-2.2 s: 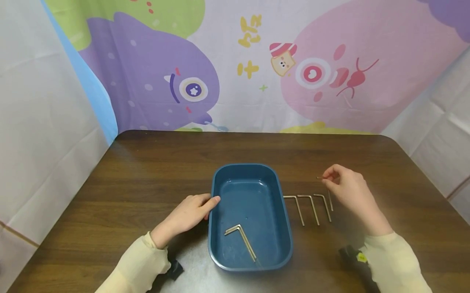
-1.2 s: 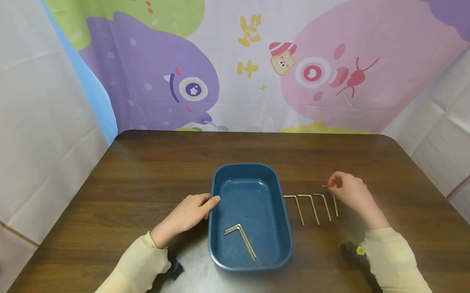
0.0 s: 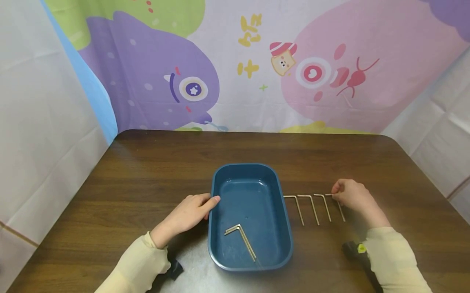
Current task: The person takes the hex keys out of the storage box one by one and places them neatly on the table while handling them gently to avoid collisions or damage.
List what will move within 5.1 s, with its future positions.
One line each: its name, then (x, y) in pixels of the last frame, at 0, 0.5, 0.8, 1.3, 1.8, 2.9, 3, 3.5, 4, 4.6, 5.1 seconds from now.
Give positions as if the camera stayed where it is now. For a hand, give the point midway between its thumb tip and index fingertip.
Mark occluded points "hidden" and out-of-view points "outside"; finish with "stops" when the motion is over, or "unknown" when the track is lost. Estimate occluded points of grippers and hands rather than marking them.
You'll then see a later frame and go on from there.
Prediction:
right hand: (325, 193) (325, 194) (326, 194) (326, 194) (326, 194) (315, 186) (314, 186) (305, 185) (294, 188) (282, 192) (269, 196)

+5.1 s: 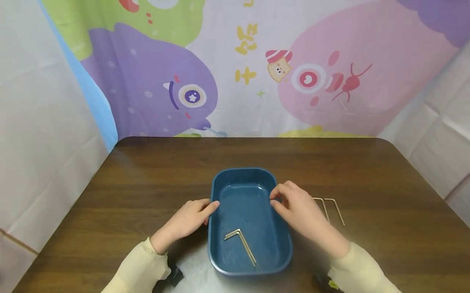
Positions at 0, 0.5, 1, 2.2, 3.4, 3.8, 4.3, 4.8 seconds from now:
L-shaped metal hex key: (244, 239) (244, 239) (244, 239) (239, 234) (236, 235) (237, 236) (243, 233) (245, 227)
right hand: (267, 199) (251, 210) (239, 223) (237, 234) (243, 236) (244, 236) (245, 232) (246, 225)

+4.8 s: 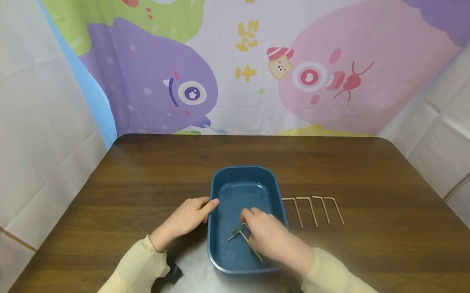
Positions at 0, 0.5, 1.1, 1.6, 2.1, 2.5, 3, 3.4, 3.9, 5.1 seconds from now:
L-shaped metal hex key: (245, 225) (252, 219) (260, 209) (266, 199) (277, 193) (286, 189) (295, 186) (301, 182) (309, 182) (327, 185)
right hand: (246, 224) (249, 215) (255, 206) (262, 197) (272, 191) (280, 186) (289, 181) (295, 179) (302, 178) (317, 181)

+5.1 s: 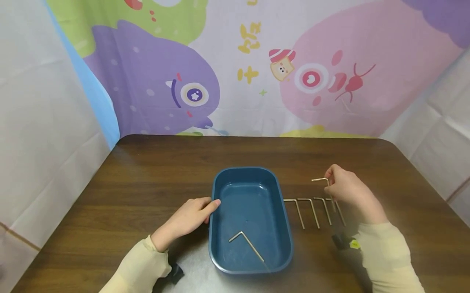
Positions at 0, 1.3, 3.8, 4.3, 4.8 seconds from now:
L-shaped metal hex key: (329, 186) (347, 199) hidden hidden (355, 209)
right hand: (319, 182) (337, 190) unknown

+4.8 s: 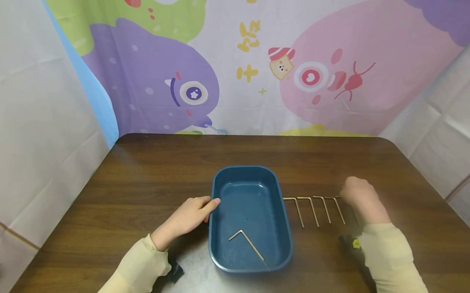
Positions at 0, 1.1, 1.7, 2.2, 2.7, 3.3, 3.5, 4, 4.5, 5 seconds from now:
right hand: (338, 193) (302, 185) (288, 190) (276, 195) (267, 201) (251, 210) (246, 216) (241, 226) (243, 227) (245, 225)

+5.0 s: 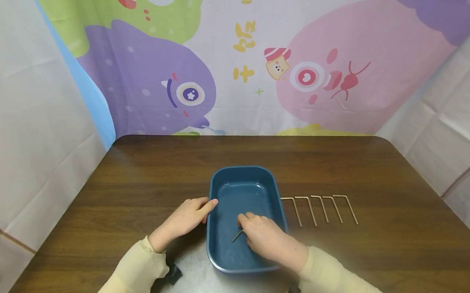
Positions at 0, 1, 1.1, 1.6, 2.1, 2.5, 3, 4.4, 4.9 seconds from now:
L-shaped metal hex key: (240, 233) (241, 231) (241, 230) (243, 223) (245, 219) (249, 214) (253, 207) (273, 184) (287, 182)
right hand: (243, 225) (246, 224) (246, 223) (247, 219) (249, 216) (251, 212) (254, 205) (271, 181) (283, 173)

